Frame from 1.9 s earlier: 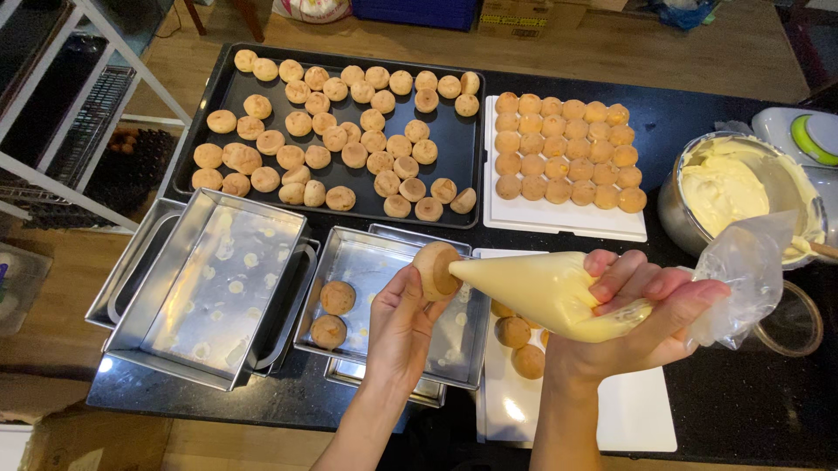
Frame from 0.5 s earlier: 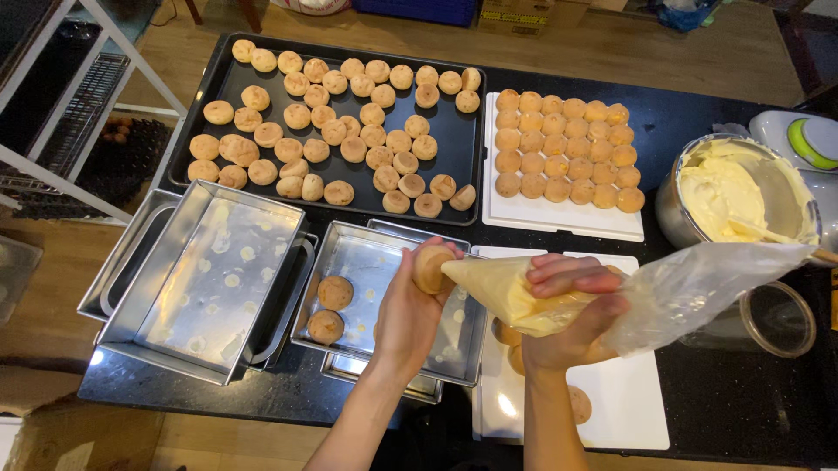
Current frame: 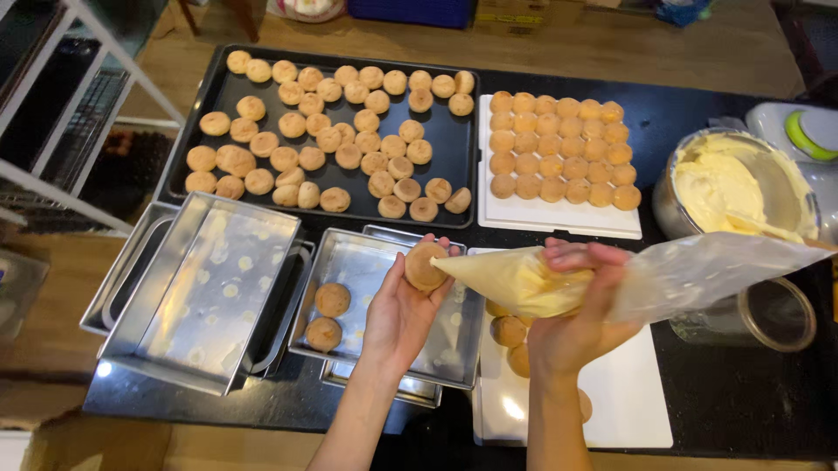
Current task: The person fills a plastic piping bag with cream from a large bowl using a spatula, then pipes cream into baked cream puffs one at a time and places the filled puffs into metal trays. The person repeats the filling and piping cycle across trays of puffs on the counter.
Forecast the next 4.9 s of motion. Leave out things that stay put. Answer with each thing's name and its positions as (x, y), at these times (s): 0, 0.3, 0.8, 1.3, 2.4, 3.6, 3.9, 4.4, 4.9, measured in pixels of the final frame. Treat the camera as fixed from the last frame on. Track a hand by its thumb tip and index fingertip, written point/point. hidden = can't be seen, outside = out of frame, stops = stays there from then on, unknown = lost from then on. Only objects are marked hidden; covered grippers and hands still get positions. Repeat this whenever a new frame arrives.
plastic piping bag of cream: (550, 281) (686, 339) outside outside (583, 290) (598, 292) (582, 307) (571, 320) (559, 312)
round golden cream puff: (426, 266) (481, 261) (698, 224) (660, 239) hidden hidden (342, 269) stops
round golden cream puff: (393, 147) (393, 147) (393, 147) (393, 147) (393, 147) (410, 151) (425, 266) (431, 288) (432, 288)
left hand: (398, 254)/(431, 239) (442, 251)/(482, 241) (672, 237)/(681, 206) (625, 256)/(643, 228) (370, 260)/(369, 255) (405, 158)/(416, 163) (416, 277)/(433, 262) (423, 292)/(434, 277) (425, 292)/(438, 277)
right hand: (617, 269)/(595, 252) (834, 362)/(791, 330) outside outside (652, 271)/(629, 270) (704, 298)/(662, 289) (721, 346)/(672, 305) (715, 378)/(646, 324) (725, 339)/(642, 315)

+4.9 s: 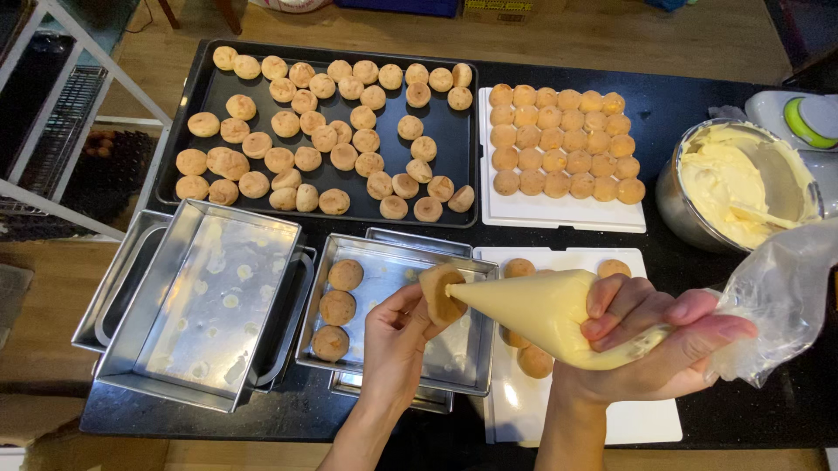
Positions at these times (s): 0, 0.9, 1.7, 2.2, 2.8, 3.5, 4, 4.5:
plastic piping bag of cream: (576, 317) (573, 304) (576, 300) (552, 316) (597, 313) (567, 286) (453, 259) (430, 257)
round golden cream puff: (443, 294) (442, 289) (444, 285) (427, 289) (357, 275) (366, 342) stops
left hand: (433, 296)/(445, 279) (420, 291)/(444, 275) (414, 288)/(449, 272) (393, 275)/(431, 256) (325, 268)/(364, 250) (403, 322)/(400, 297) (484, 135)/(526, 174) (447, 14)/(427, 19)
right hand: (752, 343)/(663, 318) (743, 309)/(660, 296) (747, 300)/(666, 291) (658, 337)/(604, 305) (699, 287)/(666, 275) (556, 261)/(588, 188) (446, 240)/(475, 278) (428, 203)/(382, 272)

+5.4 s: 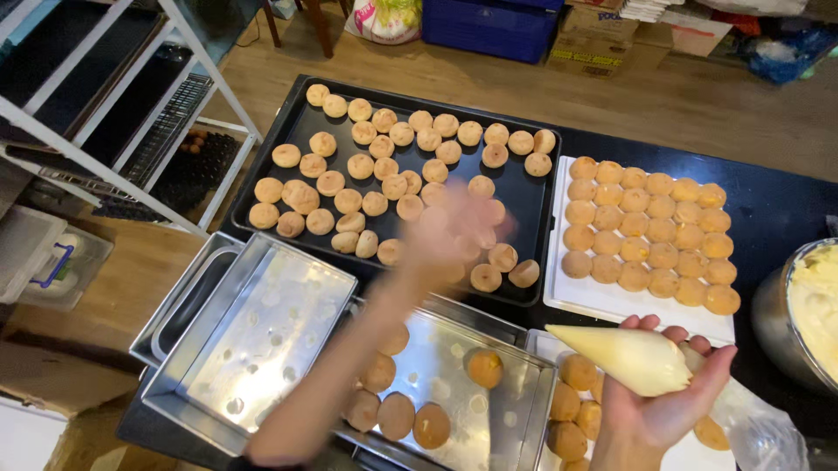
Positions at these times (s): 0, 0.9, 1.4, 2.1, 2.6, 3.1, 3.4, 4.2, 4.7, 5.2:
plastic piping bag of cream: (648, 362) (646, 412) (649, 465) (628, 454) (628, 448) (627, 438) (613, 443) (608, 452) (595, 452) (592, 444)
round golden cream puff: (375, 203) (453, 285) (487, 366) (493, 375) (500, 375) (501, 373) (495, 378) (490, 379) (494, 385) (483, 371)
left hand: (490, 260)/(477, 252) (428, 285)/(440, 274) (469, 366)/(481, 348) (472, 371)/(487, 343) (471, 371)/(490, 342) (474, 374)/(488, 335) (461, 359)/(501, 332) (454, 359)/(492, 329) (459, 363)/(497, 336) (443, 347)/(489, 322)
right hand: (737, 353)/(694, 359) (785, 463)/(696, 433) outside outside outside outside outside/(675, 450) outside outside outside/(628, 446)

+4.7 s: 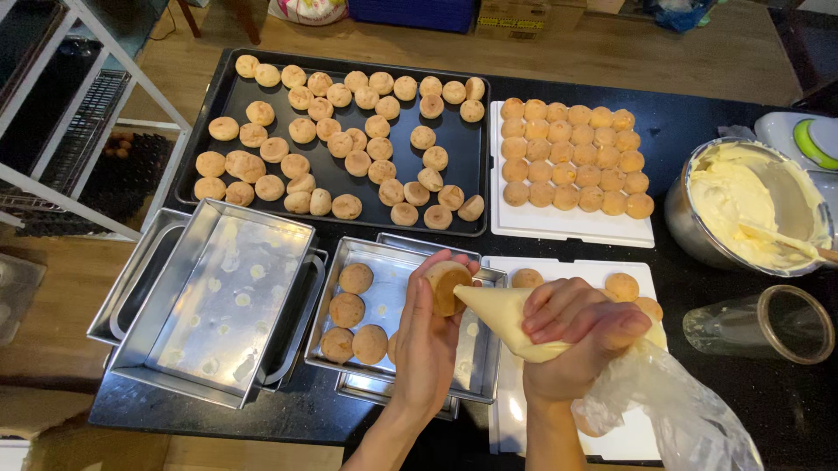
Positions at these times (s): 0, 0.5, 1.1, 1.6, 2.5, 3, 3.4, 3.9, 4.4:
plastic piping bag of cream: (537, 323) (533, 314) (536, 292) (618, 300) (608, 296) (596, 305) (726, 386) outside outside
round golden cream puff: (448, 288) (439, 283) (426, 270) (397, 285) (383, 310) (383, 271) (594, 248) (667, 234) (630, 247)
left hand: (417, 280)/(449, 255) (402, 274)/(441, 247) (391, 257)/(429, 237) (404, 287)/(402, 269) (397, 327)/(380, 295) (353, 262)/(399, 248) (569, 243)/(581, 224) (644, 250)/(669, 219) (617, 264)/(623, 229)
right hand: (643, 331)/(576, 337) (611, 312)/(563, 312) (578, 265)/(558, 278) (722, 278)/(666, 294) (707, 266)/(650, 279) (686, 263)/(637, 276) outside/(787, 381) outside outside

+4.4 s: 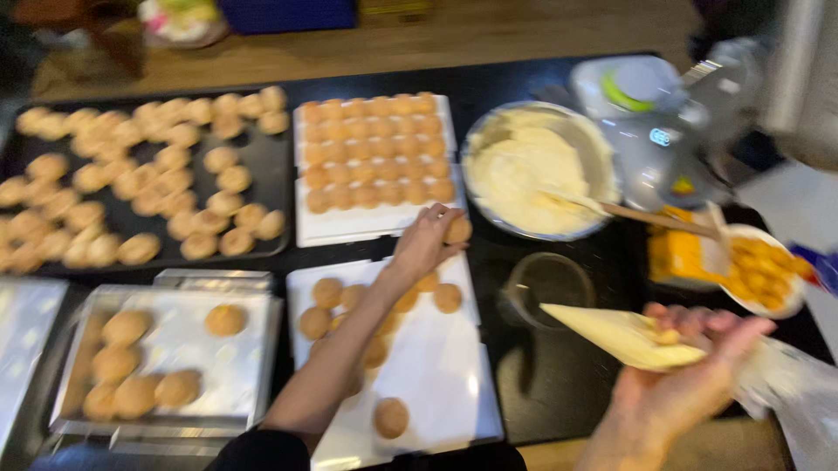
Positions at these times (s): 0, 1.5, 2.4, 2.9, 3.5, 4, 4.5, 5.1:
plastic piping bag of cream: (648, 340) (387, 307) (404, 303) (359, 290) (245, 347) (266, 337) (267, 327) (256, 321)
round golden cream puff: (456, 229) (149, 355) stops
round golden cream puff: (179, 222) (179, 222) (179, 222) (213, 183) (221, 325) (212, 325) (216, 319) (204, 320)
left hand: (460, 246)/(458, 210) (208, 362)/(194, 361) (219, 186)/(213, 180) (212, 194)/(225, 191) (218, 326)/(236, 309) (205, 326)/(230, 301) (205, 324)/(233, 298) (187, 306)/(233, 281)
right hand: (760, 340)/(706, 341) (437, 257)/(415, 271) (452, 257)/(429, 272) (423, 268)/(395, 265) (322, 369)/(295, 336) (350, 345)/(318, 325) (332, 319)/(328, 303) (293, 306)/(299, 287)

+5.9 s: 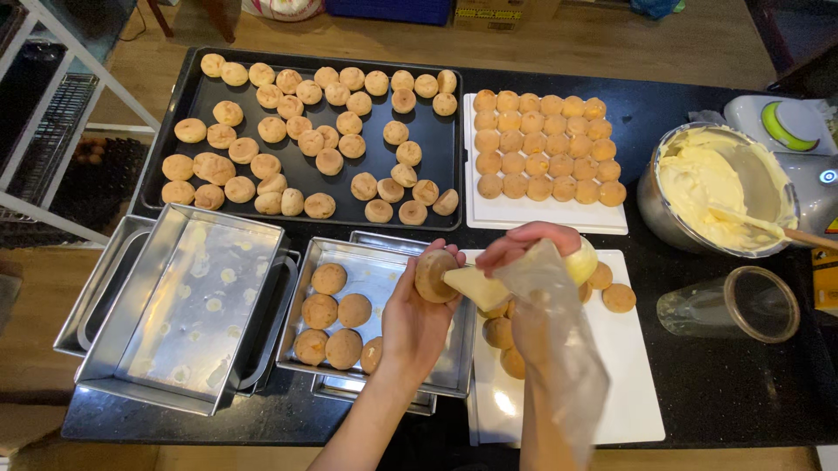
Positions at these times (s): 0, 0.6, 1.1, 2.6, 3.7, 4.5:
plastic piping bag of cream: (517, 281) (666, 324) outside (734, 305) (695, 260) (737, 317)
round golden cream puff: (436, 276) (467, 267) (699, 217) (393, 348) (434, 360) (434, 360)
left hand: (409, 259)/(441, 243) (433, 247)/(478, 243) (696, 228)/(680, 201) (413, 345)/(400, 319) (693, 268)/(681, 262) (680, 270)/(680, 272)
right hand: (531, 254)/(525, 235) (743, 296)/(739, 270) outside (798, 281)/(803, 264) (711, 276)/(706, 267) outside/(774, 314)

